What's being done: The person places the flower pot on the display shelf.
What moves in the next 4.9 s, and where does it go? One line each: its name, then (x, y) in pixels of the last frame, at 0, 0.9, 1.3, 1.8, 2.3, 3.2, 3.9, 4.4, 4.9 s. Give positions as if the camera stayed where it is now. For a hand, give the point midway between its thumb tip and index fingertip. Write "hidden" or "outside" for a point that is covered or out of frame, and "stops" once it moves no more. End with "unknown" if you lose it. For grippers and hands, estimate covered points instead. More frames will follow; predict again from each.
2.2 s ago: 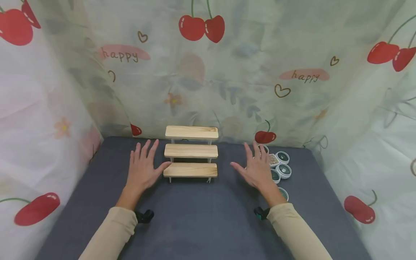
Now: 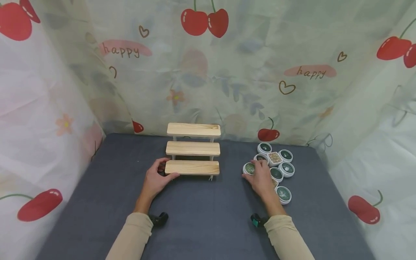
round white pot with light green plant: (249, 170) (235, 163) (218, 161) (201, 161) (183, 163) (174, 163) stops
right hand: (245, 166) (230, 161) (213, 160) (199, 160) (183, 162) (175, 161) (178, 162) (197, 161) (225, 156)

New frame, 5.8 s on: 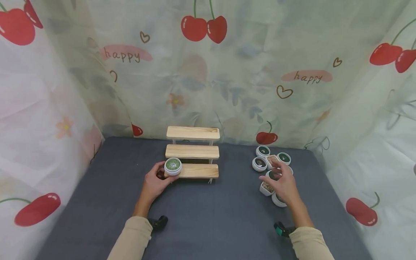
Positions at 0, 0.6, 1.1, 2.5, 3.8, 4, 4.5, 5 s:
square white pot with pebbles: (266, 188) (266, 188) (267, 188) (268, 179) (226, 162) (216, 162) (197, 164) (193, 165)
right hand: (264, 167) (267, 173) (267, 177) (263, 173) (223, 160) (215, 160) (196, 163) (192, 164)

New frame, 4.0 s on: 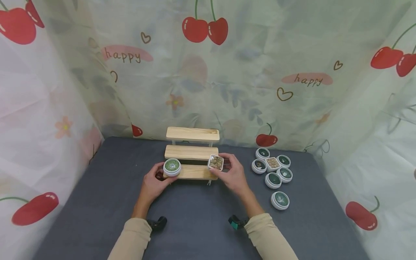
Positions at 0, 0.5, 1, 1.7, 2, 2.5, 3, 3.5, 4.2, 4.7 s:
square white pot with pebbles: (216, 163) (196, 165) (192, 166) stops
right hand: (214, 161) (195, 164) (192, 165) (191, 165) (190, 165) (194, 164) (213, 164) (238, 164) (269, 170) (270, 173)

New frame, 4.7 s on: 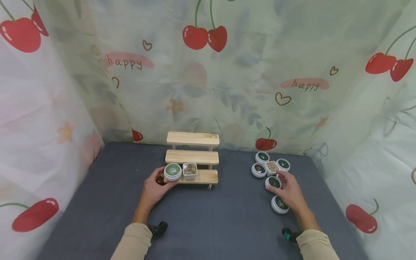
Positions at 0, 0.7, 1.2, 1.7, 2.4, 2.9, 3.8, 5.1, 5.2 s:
round white pot with dark green plant: (273, 183) (273, 184) (273, 178) (263, 169) (239, 163) (220, 166) (207, 172) stops
right hand: (269, 176) (269, 178) (269, 173) (259, 165) (235, 160) (218, 164) (206, 169) (231, 167) (236, 167)

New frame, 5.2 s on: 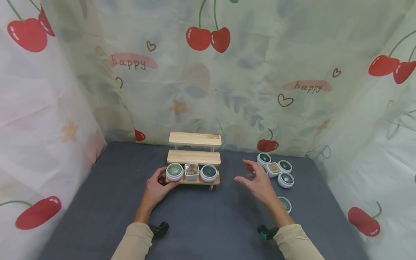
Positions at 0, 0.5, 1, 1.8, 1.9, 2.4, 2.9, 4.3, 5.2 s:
round white pot with teal plant: (284, 205) (284, 205) (284, 205) (282, 205) (282, 205) (281, 201) (271, 190) (217, 159) (184, 154)
right hand: (238, 168) (257, 175) (267, 186) (273, 199) (272, 199) (271, 196) (262, 185) (215, 158) (185, 154)

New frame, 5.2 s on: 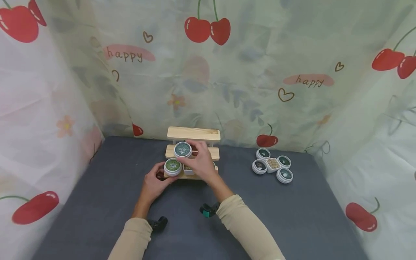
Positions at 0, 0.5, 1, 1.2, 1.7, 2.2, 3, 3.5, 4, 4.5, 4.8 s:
round white pot with teal plant: (183, 150) (175, 147) stops
right hand: (183, 149) (175, 146) (175, 145) (176, 145) (177, 145) (193, 145) (230, 153) (247, 159) (255, 161) stops

